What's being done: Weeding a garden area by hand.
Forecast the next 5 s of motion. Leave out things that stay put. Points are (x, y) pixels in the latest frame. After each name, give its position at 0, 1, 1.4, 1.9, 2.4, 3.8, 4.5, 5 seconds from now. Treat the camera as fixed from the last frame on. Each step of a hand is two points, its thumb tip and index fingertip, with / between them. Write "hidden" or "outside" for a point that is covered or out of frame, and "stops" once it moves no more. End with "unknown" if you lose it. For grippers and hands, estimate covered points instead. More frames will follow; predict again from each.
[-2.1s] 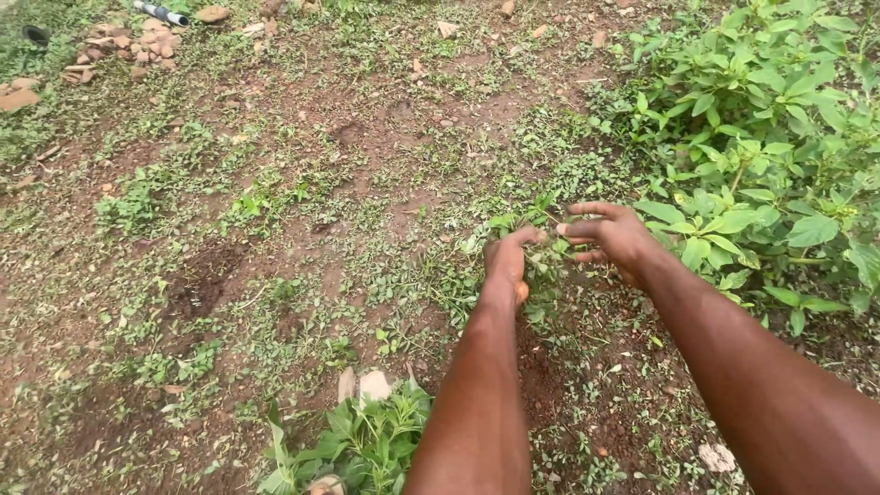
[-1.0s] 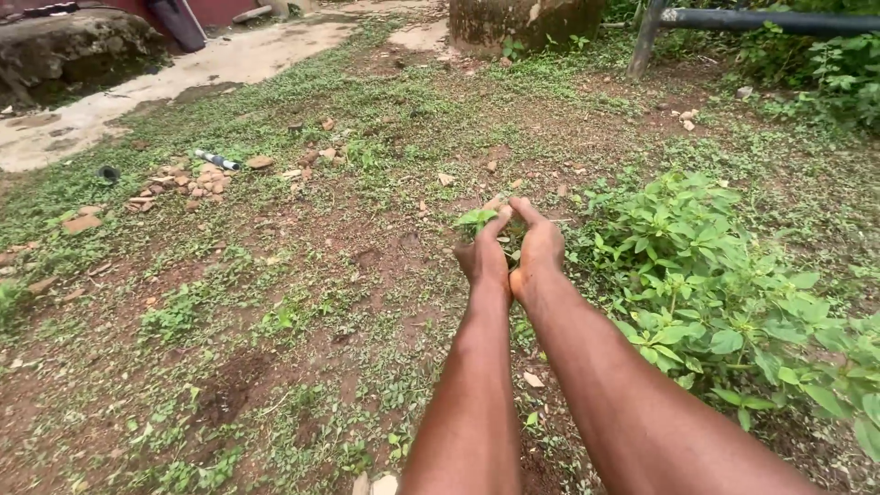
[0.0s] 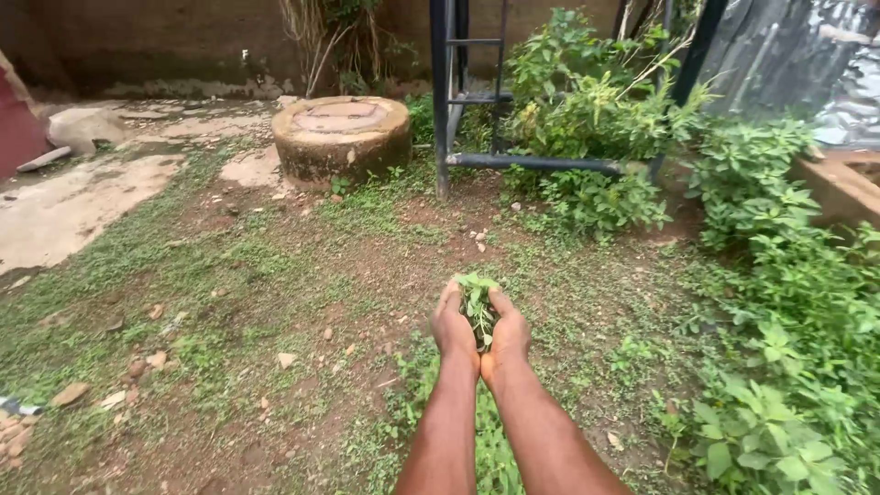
bunch of pulled green weeds: (477, 305) outside outside hidden hidden hidden hidden hidden
left hand: (454, 289)/(456, 274) outside outside outside unknown
right hand: (494, 290)/(484, 281) outside outside unknown

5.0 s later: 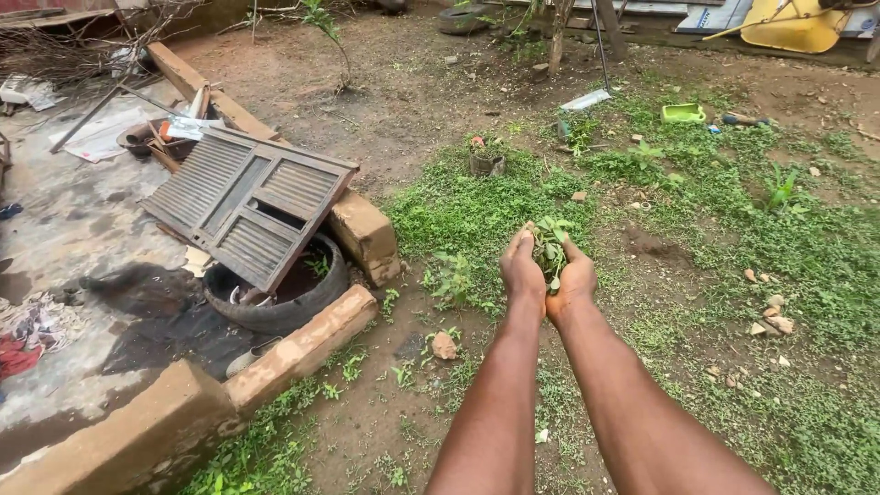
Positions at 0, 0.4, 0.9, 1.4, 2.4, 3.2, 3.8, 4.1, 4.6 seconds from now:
bunch of pulled green weeds: (550, 249) (612, 214) (686, 150) (705, 122) (764, 121) (746, 79) (720, 53) (731, 32) (740, 31)
left hand: (526, 235)/(531, 223) (590, 200)/(595, 190) (667, 135)/(669, 127) (690, 110)/(696, 103) (753, 109)/(758, 104) (736, 69)/(741, 65) (711, 44)/(716, 40) (722, 21)/(725, 19) (732, 21)/(733, 19)
right hand: (568, 236)/(549, 227) (629, 206)/(612, 197) (704, 140)/(686, 135) (721, 119)/(705, 113) (775, 121)/(766, 117) (758, 79)/(749, 77) (730, 53)/(722, 52) (741, 29)/(733, 28) (746, 32)/(738, 30)

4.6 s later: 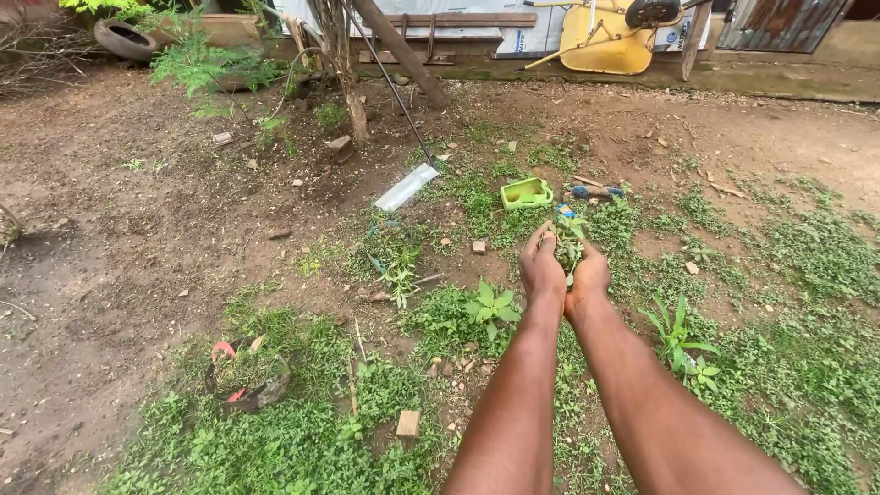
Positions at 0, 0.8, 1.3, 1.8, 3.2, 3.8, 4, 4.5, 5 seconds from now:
bunch of pulled green weeds: (568, 245) (499, 189) (473, 158) (462, 137) hidden hidden hidden hidden hidden
left hand: (548, 236)/(549, 220) (489, 179)/(480, 168) (459, 141)/(459, 133) (450, 126)/(444, 131) (365, 106)/(371, 118) (394, 78)/(397, 91) (402, 75)/(402, 83) (394, 49)/(395, 64) (394, 62)/(402, 79)
right hand: (580, 241)/(564, 232) (509, 188)/(498, 181) (481, 149)/(472, 148) (468, 131)/(459, 131) (375, 99)/(372, 107) (406, 96)/(400, 111) (410, 92)/(401, 106) (412, 90)/(410, 106) (414, 89)/(416, 101)

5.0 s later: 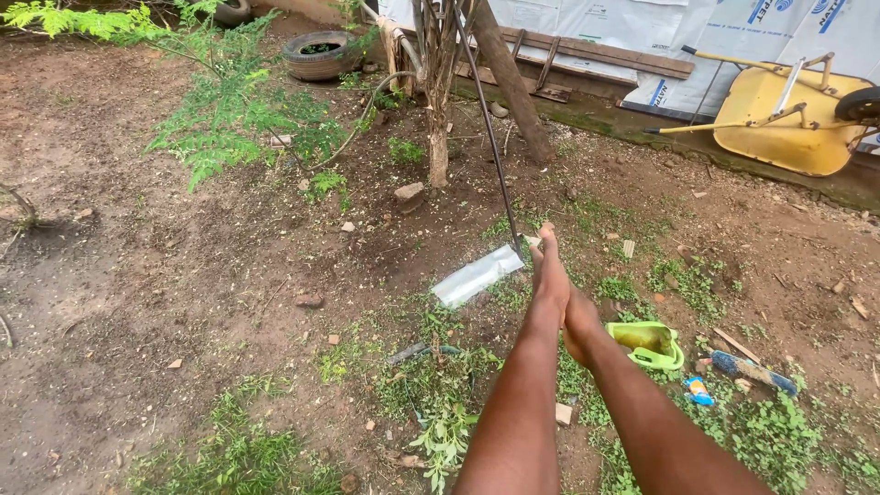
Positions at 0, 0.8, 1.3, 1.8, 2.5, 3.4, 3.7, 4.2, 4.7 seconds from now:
left hand: (544, 230)/(542, 238) (533, 240)/(537, 238) (497, 264)/(511, 273) (520, 265)/(527, 268) (467, 346)/(468, 328) outside outside outside outside
right hand: (566, 277)/(554, 277) (556, 273)/(528, 290) (561, 286)/(567, 287) (594, 277)/(588, 265) (562, 308)/(538, 303) outside outside outside outside

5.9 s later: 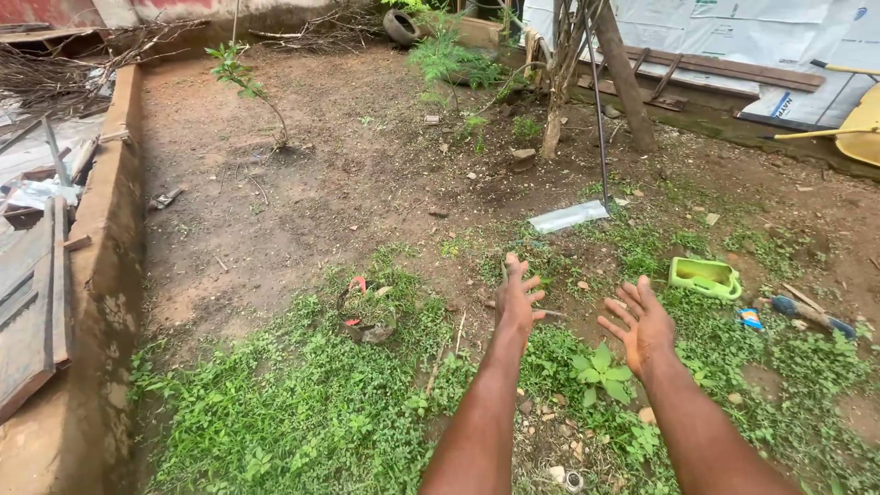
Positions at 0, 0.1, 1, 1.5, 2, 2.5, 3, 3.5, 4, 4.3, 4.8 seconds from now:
left hand: (509, 258)/(522, 263) (532, 276)/(547, 280) (505, 358)/(520, 347) (546, 476)/(567, 443) outside outside outside outside unknown
right hand: (644, 277)/(627, 284) (675, 298)/(653, 303) (704, 384)/(670, 375) outside/(736, 479) outside outside outside outside unknown

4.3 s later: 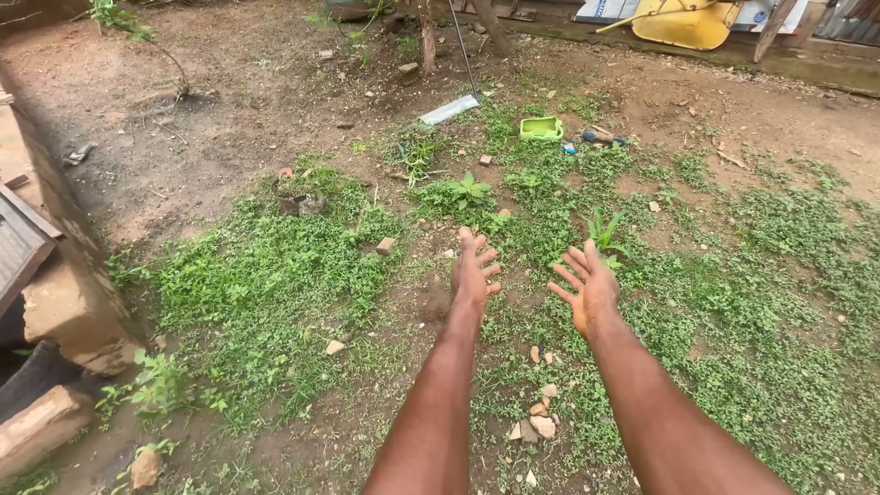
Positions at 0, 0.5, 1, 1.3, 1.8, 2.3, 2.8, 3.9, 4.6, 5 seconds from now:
left hand: (464, 230)/(480, 234) (451, 261)/(468, 259) (317, 391)/(358, 367) (311, 442)/(360, 403) outside/(419, 461) outside outside outside outside outside
right hand: (592, 242)/(573, 250) (587, 267)/(566, 272) (527, 385)/(514, 373) (545, 443)/(528, 414) outside/(588, 491) outside outside outside outside unknown

